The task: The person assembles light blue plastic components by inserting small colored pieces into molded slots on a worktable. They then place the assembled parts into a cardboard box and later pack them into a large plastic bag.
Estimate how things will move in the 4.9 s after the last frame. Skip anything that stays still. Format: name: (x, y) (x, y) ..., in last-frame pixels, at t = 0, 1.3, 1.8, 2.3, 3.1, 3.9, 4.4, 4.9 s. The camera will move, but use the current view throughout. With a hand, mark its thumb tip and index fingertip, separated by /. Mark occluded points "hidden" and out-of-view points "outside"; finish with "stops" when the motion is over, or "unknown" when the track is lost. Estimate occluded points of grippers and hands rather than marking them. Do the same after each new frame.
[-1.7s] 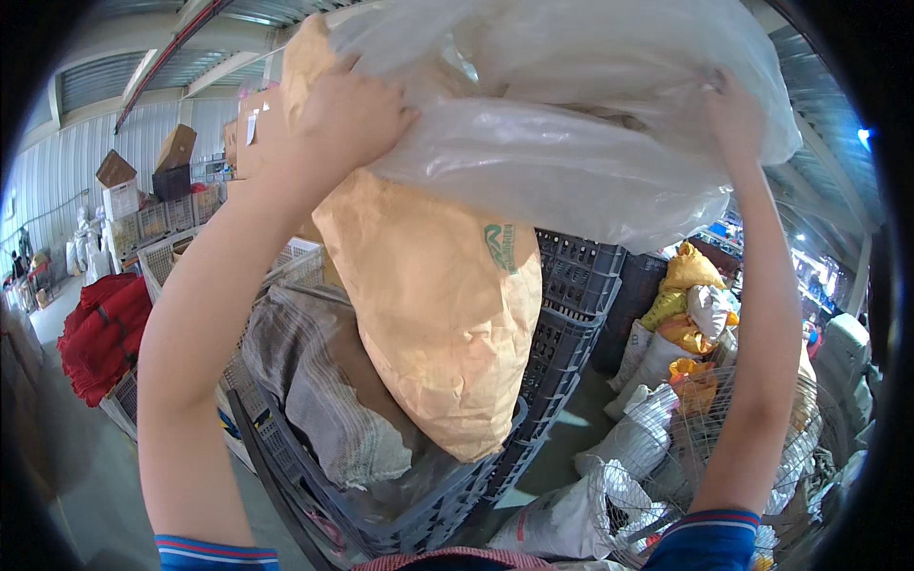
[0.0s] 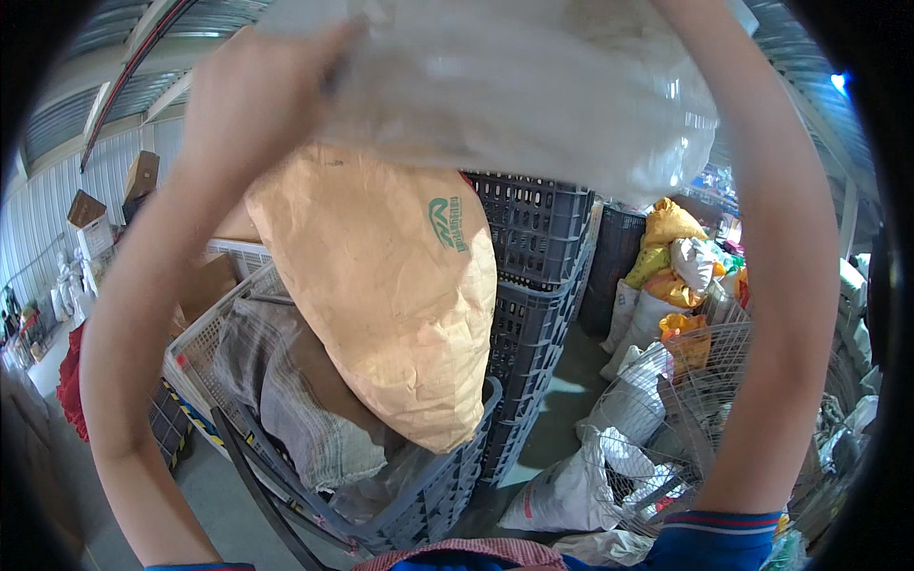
bundle of translucent plastic bags: (521, 86) (517, 102) (535, 107) (592, 116) (633, 203) (701, 170) (785, 164) hidden
left hand: (305, 77)/(336, 39) (219, 93)/(259, 17) (254, 56)/outside outside outside unknown

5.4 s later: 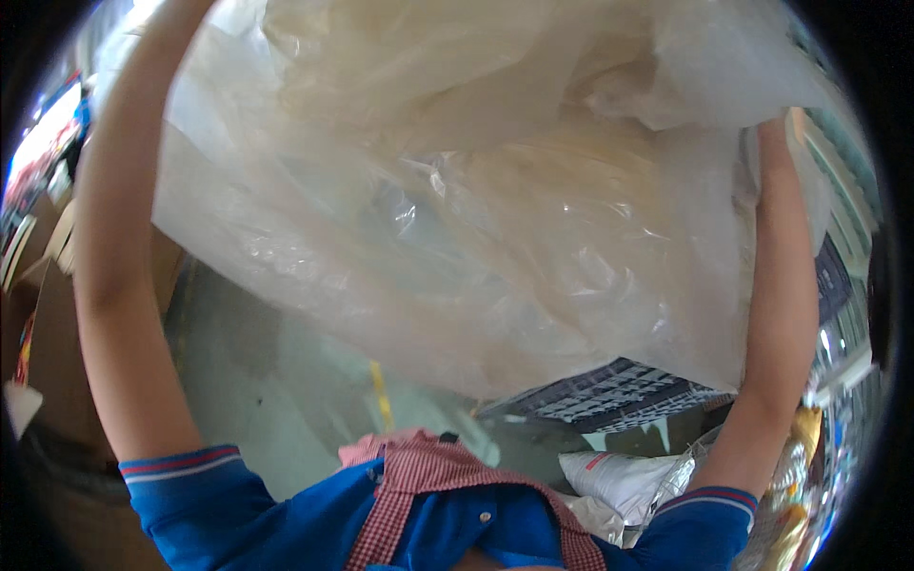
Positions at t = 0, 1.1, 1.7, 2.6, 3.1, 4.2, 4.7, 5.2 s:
bundle of translucent plastic bags: (493, 171) (574, 215) (450, 84) (802, 168) (825, 204) hidden hidden hidden
large clear plastic bag: hidden (332, 428) (315, 390) stops
right hand: (709, 46)/(714, 36) (650, 112)/(653, 102) outside (862, 226)/(866, 223) (850, 254)/(852, 250) (828, 342)/(832, 342) unknown

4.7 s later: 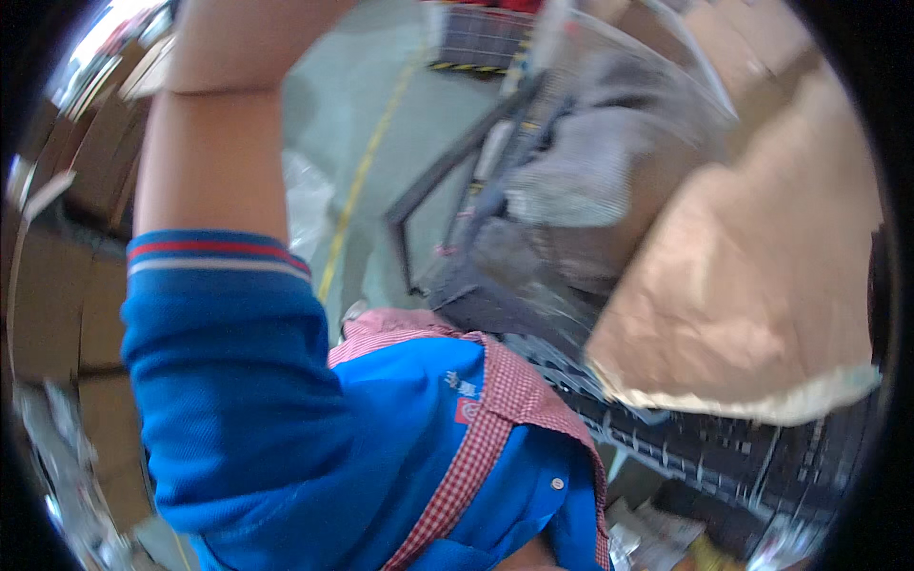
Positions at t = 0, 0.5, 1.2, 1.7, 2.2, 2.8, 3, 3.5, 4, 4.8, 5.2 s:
large clear plastic bag: (303, 207) (303, 207) (254, 227) (232, 232) (167, 371) (144, 446) (155, 472) (176, 511) (184, 563) (218, 548) (256, 490)

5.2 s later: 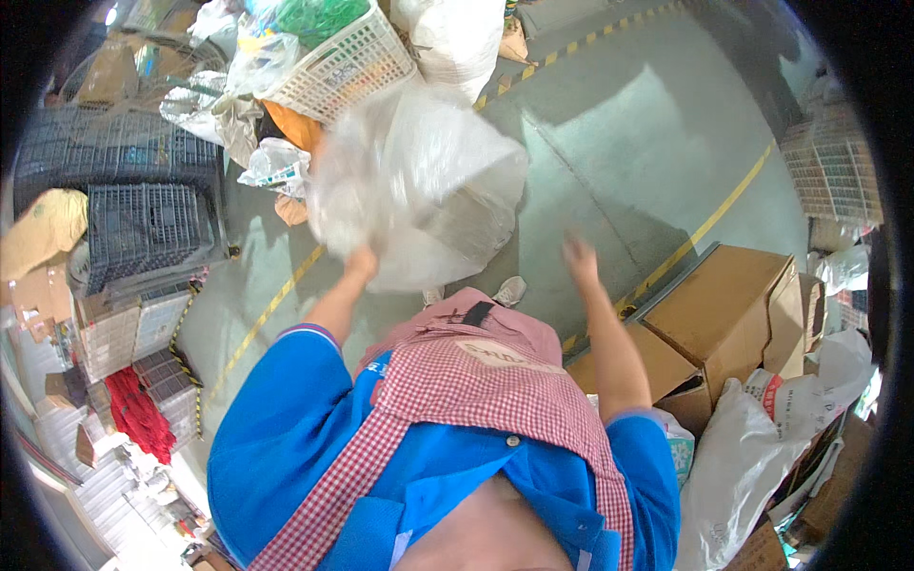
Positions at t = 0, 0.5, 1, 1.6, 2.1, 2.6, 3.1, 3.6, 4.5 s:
large clear plastic bag: (417, 188) (494, 84) (496, 145) (773, 64) (826, 123) hidden hidden (861, 320) hidden
left hand: (377, 243)/(372, 235) outside (439, 177)/(424, 176) (800, 58)/(797, 58) unknown
right hand: (567, 250)/(569, 242) (623, 313)/(623, 308) (630, 334)/(629, 334) (730, 203)/(733, 204) (806, 180)/(795, 197) (818, 238)/(819, 236) unknown

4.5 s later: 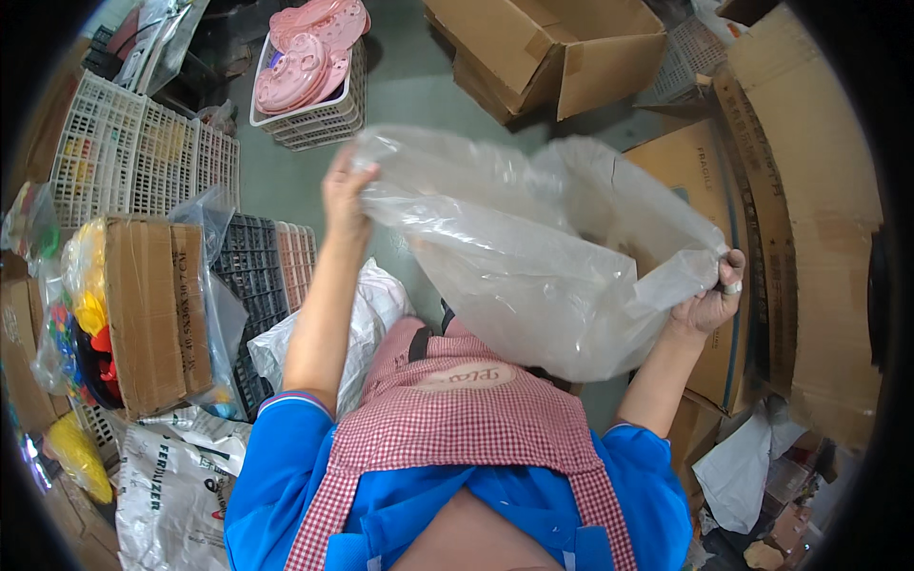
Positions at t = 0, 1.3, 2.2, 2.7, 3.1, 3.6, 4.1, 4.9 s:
large clear plastic bag: (543, 250) (451, 184) (426, 176) (430, 94) (401, 57) outside (370, 1) outside
left hand: (379, 175)/(365, 148) (393, 225)/(342, 157) (380, 172)/(372, 165) (307, 79)/(297, 88) (226, 41)/(253, 54) outside outside outside
right hand: (725, 272)/(734, 254) (636, 215)/(635, 220) (582, 232)/(573, 233) (356, 138)/(349, 78) (470, 40)/outside outside (517, 35)/(520, 47) (506, 5)/(508, 12)

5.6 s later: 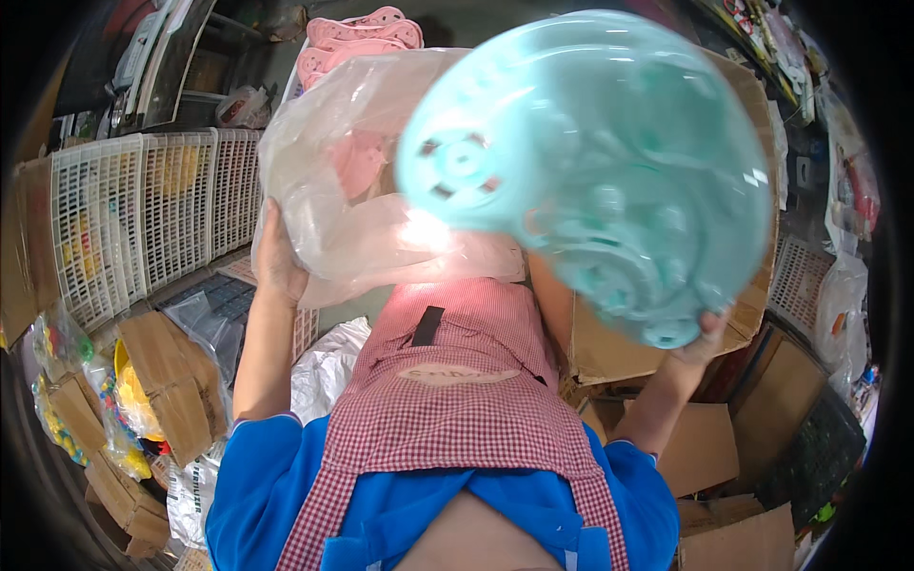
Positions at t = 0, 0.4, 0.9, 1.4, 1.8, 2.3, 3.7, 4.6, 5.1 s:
large clear plastic bag: (364, 186) (354, 234) (410, 212) (395, 208) (405, 200) (398, 210) (376, 248) (409, 208) (423, 208)
stack of light blue plastic parts: (593, 178) (468, 172) (435, 204) stops
stack of light blue plastic parts: hidden (615, 143) (615, 143) (610, 150) (603, 148) (582, 151) (475, 206) (470, 179) (470, 179)
stack of light blue plastic parts: hidden (575, 121) (575, 121) (575, 121) (575, 121) (575, 121) hidden (556, 157) (634, 147)
left hand: (271, 201)/(300, 189) (314, 246)/(365, 223) (275, 231)/(303, 215) (264, 223)/(255, 217) (272, 219)/(281, 210) (271, 243)/(288, 233) (334, 250)/(362, 232) (292, 268)/(314, 251) (317, 251)/(336, 236)
right hand: (699, 305)/(705, 258) (439, 210)/(457, 189) (616, 192)/(614, 188) (603, 181)/(588, 187) (604, 173)/(594, 177) (589, 178)/(592, 188) (479, 210)/(486, 178) (557, 188)/(545, 195) (651, 184)/(667, 187)

